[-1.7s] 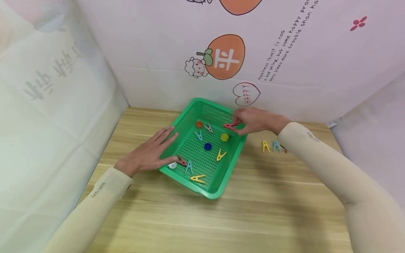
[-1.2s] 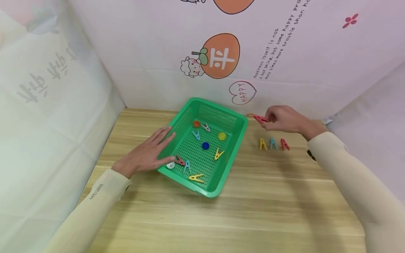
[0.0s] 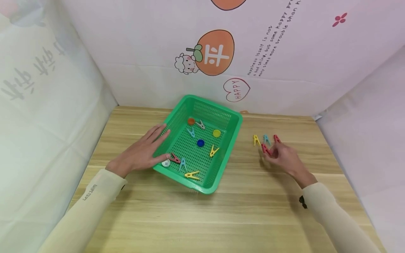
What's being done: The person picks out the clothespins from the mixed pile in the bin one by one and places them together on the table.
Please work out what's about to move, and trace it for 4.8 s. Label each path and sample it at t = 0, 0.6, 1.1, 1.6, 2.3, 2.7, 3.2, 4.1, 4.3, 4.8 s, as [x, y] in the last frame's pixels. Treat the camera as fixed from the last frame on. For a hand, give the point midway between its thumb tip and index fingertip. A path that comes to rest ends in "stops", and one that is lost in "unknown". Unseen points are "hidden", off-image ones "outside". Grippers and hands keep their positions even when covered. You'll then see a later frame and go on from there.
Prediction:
red clothespin: [266, 149] [261, 155] stops
right hand: [272, 155] [267, 162] [265, 162] [266, 150] [237, 133] [216, 137] [197, 143] [185, 157] [184, 160] [185, 152]

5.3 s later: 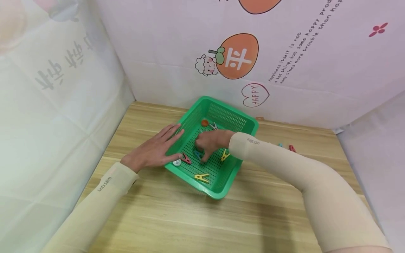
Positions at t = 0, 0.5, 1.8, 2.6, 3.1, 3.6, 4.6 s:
light blue clothespin: [199, 155] [199, 155] [237, 136] [282, 145] [295, 155] [291, 159] [285, 164]
right hand: [207, 157] [206, 159] [246, 141] [288, 151] [300, 162] [297, 167] [290, 170]

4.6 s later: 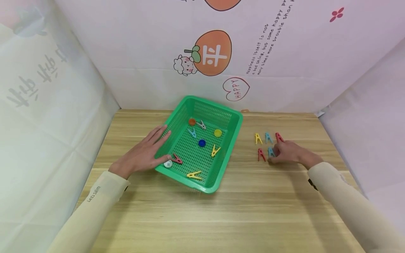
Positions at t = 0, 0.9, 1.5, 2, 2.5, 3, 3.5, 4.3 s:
yellow clothespin: [215, 151] [215, 151] [215, 151] [215, 151] [215, 151] [215, 151] [214, 152] [213, 140]
right hand: [277, 158] [269, 133] [245, 124] [227, 131] [222, 142] [221, 146] [219, 149] [220, 139]

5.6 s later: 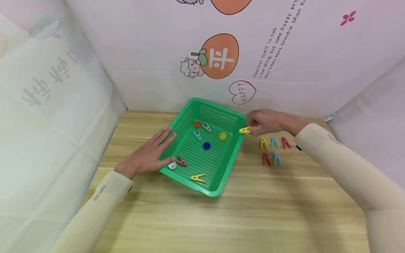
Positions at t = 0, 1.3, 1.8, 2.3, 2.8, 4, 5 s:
yellow clothespin: [246, 130] [288, 149] [293, 155] stops
right hand: [255, 130] [296, 155] [299, 161] [298, 162] [290, 146] [223, 148] [206, 173]

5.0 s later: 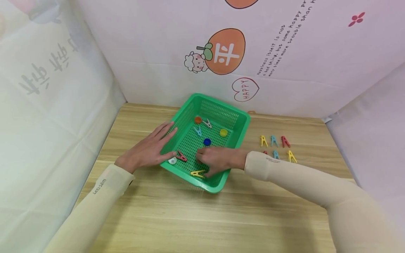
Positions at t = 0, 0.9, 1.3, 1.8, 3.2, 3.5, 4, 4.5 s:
yellow clothespin: [197, 174] [198, 170] [204, 161] [221, 149] [270, 164] [271, 170] [270, 173] [270, 174]
right hand: [207, 170] [206, 172] [213, 163] [231, 152] [277, 169] [277, 177] [275, 180] [274, 181]

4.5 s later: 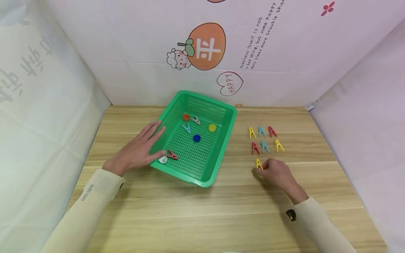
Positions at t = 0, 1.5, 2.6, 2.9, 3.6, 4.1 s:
red clothespin: [172, 155] [172, 155] [171, 155] [172, 155] [177, 152] [178, 149]
right hand: [263, 171] [195, 136] [174, 154] [177, 151] [181, 147] [185, 146]

